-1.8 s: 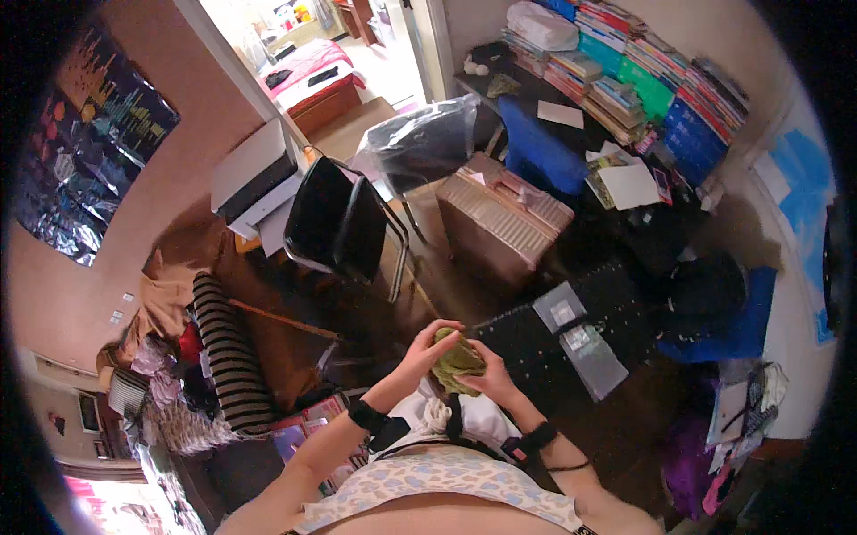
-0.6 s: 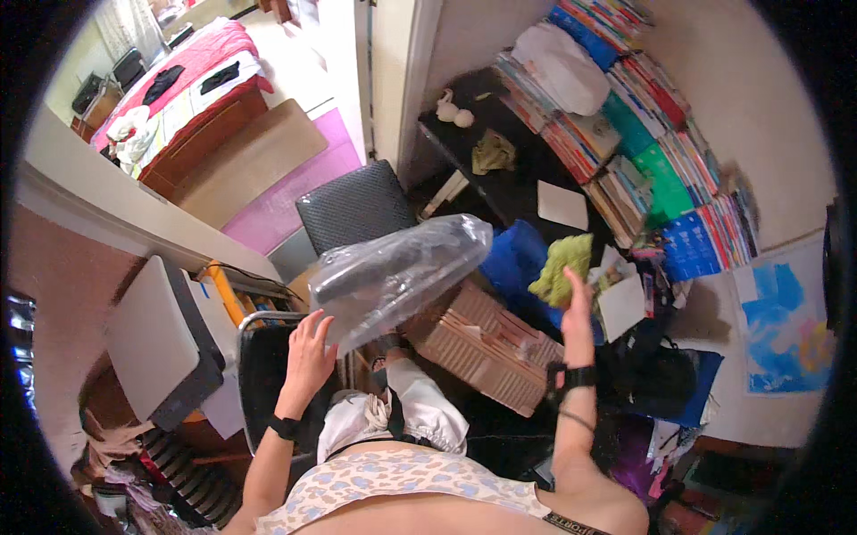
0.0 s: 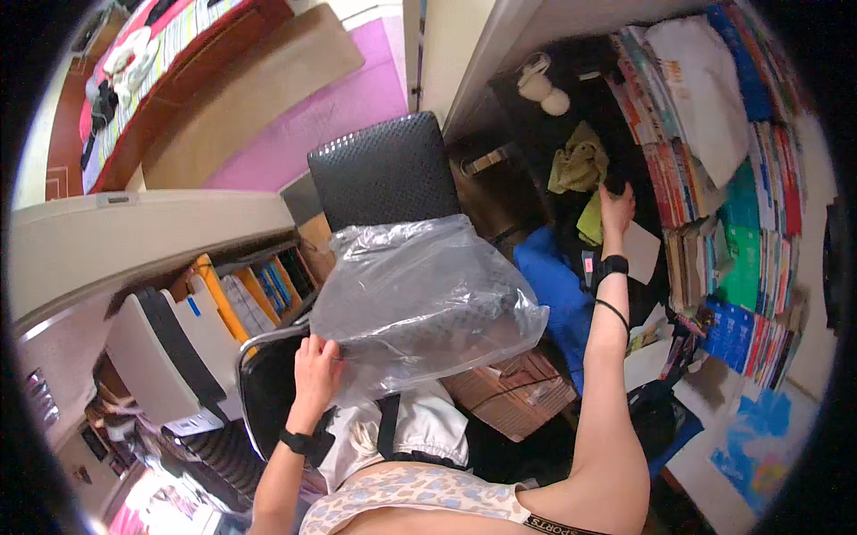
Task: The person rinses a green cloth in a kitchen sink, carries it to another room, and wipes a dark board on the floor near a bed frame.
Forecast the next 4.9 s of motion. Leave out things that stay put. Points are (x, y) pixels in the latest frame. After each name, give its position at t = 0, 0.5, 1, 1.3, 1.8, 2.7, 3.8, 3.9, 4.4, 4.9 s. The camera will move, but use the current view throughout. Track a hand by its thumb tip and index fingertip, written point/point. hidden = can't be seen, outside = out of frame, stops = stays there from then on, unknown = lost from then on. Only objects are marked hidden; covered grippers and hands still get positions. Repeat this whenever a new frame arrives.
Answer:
olive green ribbed cloth: (578, 160) (569, 163) (567, 152) (565, 181) (710, 257) (461, 169) (278, 39) (282, 38) (191, 36) (162, 37)
black chair with plastic-covered backrest: (408, 261) (392, 258) (415, 254) (415, 260) (408, 273) (299, 195) stops
left hand: (339, 368)/(334, 357) (329, 375)/(308, 355) (393, 367)/(370, 356) (442, 367)/(417, 356) (428, 359)/(410, 351) (345, 185)/(359, 177) (197, 176)/(194, 163) (192, 183)/(189, 168) (171, 201)/(169, 189) (160, 185)/(162, 179)
right hand: (595, 188)/(624, 187) (568, 151)/(596, 137) (578, 146)/(594, 136) (570, 167)/(580, 146) (733, 218)/(728, 194) (624, 194)/(613, 179) (374, 42)/(399, 49) (379, 43)/(398, 52) (268, 25)/(276, 31) (216, 20)/(236, 15)

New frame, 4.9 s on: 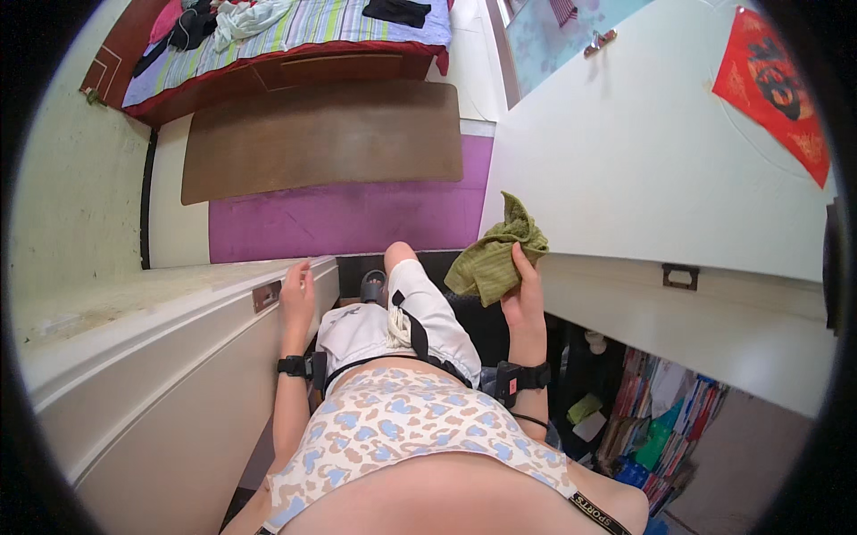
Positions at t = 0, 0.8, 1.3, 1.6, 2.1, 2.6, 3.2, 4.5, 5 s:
olive green ribbed cloth: (497, 257) (577, 189) (586, 222) (524, 262) (523, 237) (542, 188) (485, 84) (334, 55) (282, 57)
left hand: (310, 277)/(309, 268) (343, 224)/(337, 209) (298, 157)/(299, 155) (320, 111)/(321, 110) (372, 71)/(375, 69) (316, 225)/(314, 227) (346, 182)/(343, 184) (246, 235)/(243, 236) (303, 249)/(308, 253)
right hand: (514, 247)/(515, 234) (591, 179)/(582, 179) (591, 209)/(589, 214) (529, 250)/(532, 259) (525, 233)/(535, 237) (549, 176)/(549, 179) (487, 66)/(482, 72) (331, 41)/(328, 51) (277, 43)/(277, 50)

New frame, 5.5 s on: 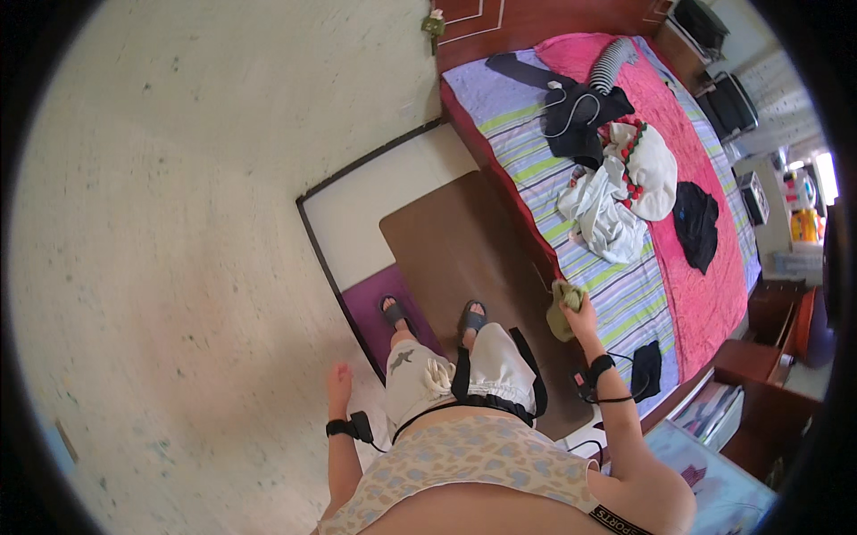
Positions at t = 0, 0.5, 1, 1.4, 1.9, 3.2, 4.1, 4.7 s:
olive green ribbed cloth: (564, 308) (492, 412) (443, 430) (477, 407) (521, 381) (459, 383) (441, 415) (502, 419)
left hand: (349, 369)/(347, 365) (322, 335)/(320, 337) (369, 204)/(372, 197) (327, 291)/(328, 295) (354, 282)/(351, 276) (368, 221)/(370, 215) (376, 237)/(378, 232) (398, 282)/(401, 275)
right hand: (564, 304)/(579, 294) (492, 413)/(503, 414) (440, 424)/(454, 426) (473, 403)/(494, 407) (516, 379)/(533, 375) (455, 378)/(470, 383) (440, 409)/(449, 414) (500, 419)/(510, 422)

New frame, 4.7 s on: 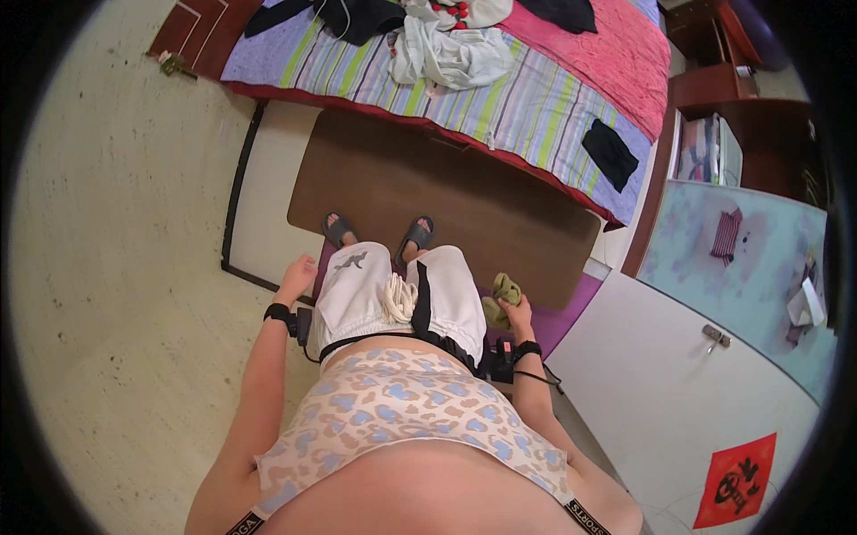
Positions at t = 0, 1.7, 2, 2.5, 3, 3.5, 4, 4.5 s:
olive green ribbed cloth: (502, 298) (393, 169) (409, 169) (419, 166) (417, 164) (415, 161) (420, 161) (423, 161)
brown floor mat with black underside: (442, 207) (442, 207) (442, 207) (442, 207) (442, 207) (442, 207) (442, 207) (393, 175)
left hand: (313, 270)/(311, 262) (279, 208)/(281, 205) (326, 184)/(328, 179) (343, 201)/(330, 179) (340, 200)/(326, 179) (340, 146)/(340, 139) (366, 129)/(372, 117) (326, 133)/(316, 125)
right hand: (499, 300)/(512, 294) (395, 175)/(399, 159) (416, 174)/(414, 159) (411, 178)/(423, 161) (411, 178)/(417, 162) (411, 175)/(416, 159) stops

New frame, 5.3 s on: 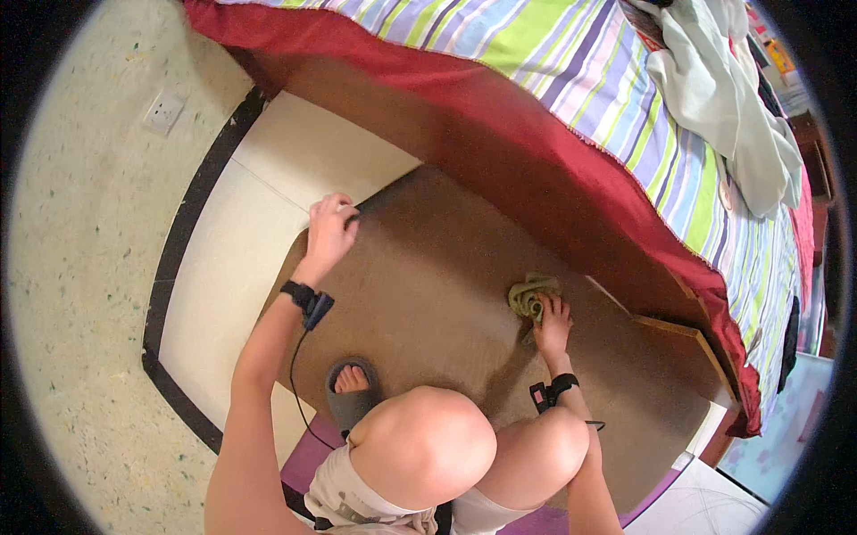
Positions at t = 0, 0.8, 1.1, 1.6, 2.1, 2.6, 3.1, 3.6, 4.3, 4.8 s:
olive green ribbed cloth: (533, 297) (562, 286) (555, 264) (391, 230) (367, 221) (367, 221) (367, 221) (367, 221) (364, 214) (411, 191)
brown floor mat with black underside: (475, 328) (446, 366) (448, 376) (440, 365) (440, 367) (440, 365) (448, 363) (443, 367) (438, 379) (438, 375)
left hand: (353, 221)/(353, 213) (283, 349)/(295, 345) (295, 332)/(304, 331) (312, 337)/(317, 334) (322, 343)/(331, 339) (314, 341)/(326, 332) stops
right hand: (537, 324)/(545, 295) (570, 299)/(574, 278) (554, 271)/(559, 256) (395, 237)/(402, 208) (414, 237)/(417, 209) (501, 228)/(496, 199) (522, 230)/(499, 200) (518, 237)/(495, 210) (359, 251)/(343, 226) (424, 224)/(404, 199)

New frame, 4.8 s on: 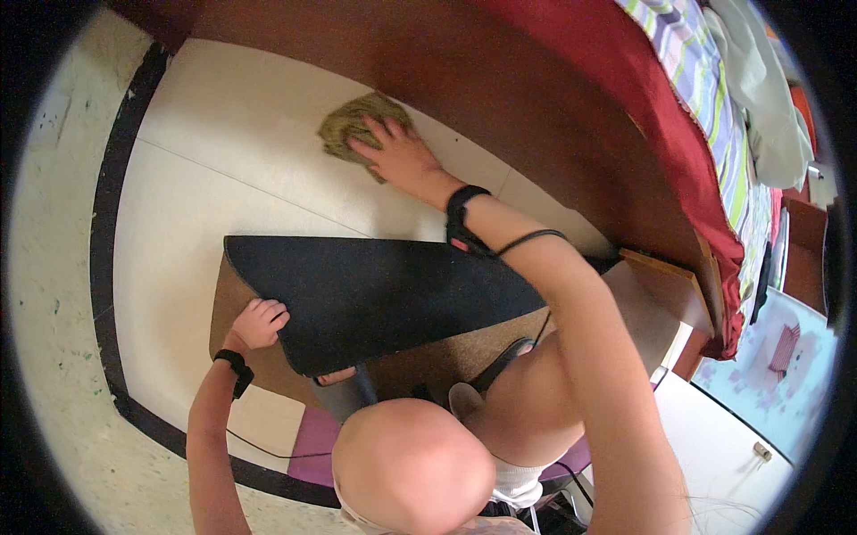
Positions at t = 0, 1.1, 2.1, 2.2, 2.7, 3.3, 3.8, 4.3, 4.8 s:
olive green ribbed cloth: (363, 128) (508, 189) stops
brown floor mat with black underside: (415, 324) (499, 304) (513, 314) (516, 316) (527, 312) (541, 323) (547, 317) (537, 317) (535, 317)
left hand: (276, 327)/(286, 315) (297, 300)/(291, 291) (283, 302)/(276, 286) (286, 300)/(280, 280) (317, 218)/(322, 181) (281, 232)/(291, 207) (297, 261)/(299, 246) (264, 304)/(265, 285) (273, 173)/(284, 151)
right hand: (381, 165)/(355, 138) (589, 260)/(588, 236) (562, 234)/(570, 219) (563, 236)/(571, 222) (561, 273)/(568, 261) (580, 312)/(587, 307) (599, 276)/(609, 249) (605, 291)/(613, 274) (597, 300)/(605, 283)

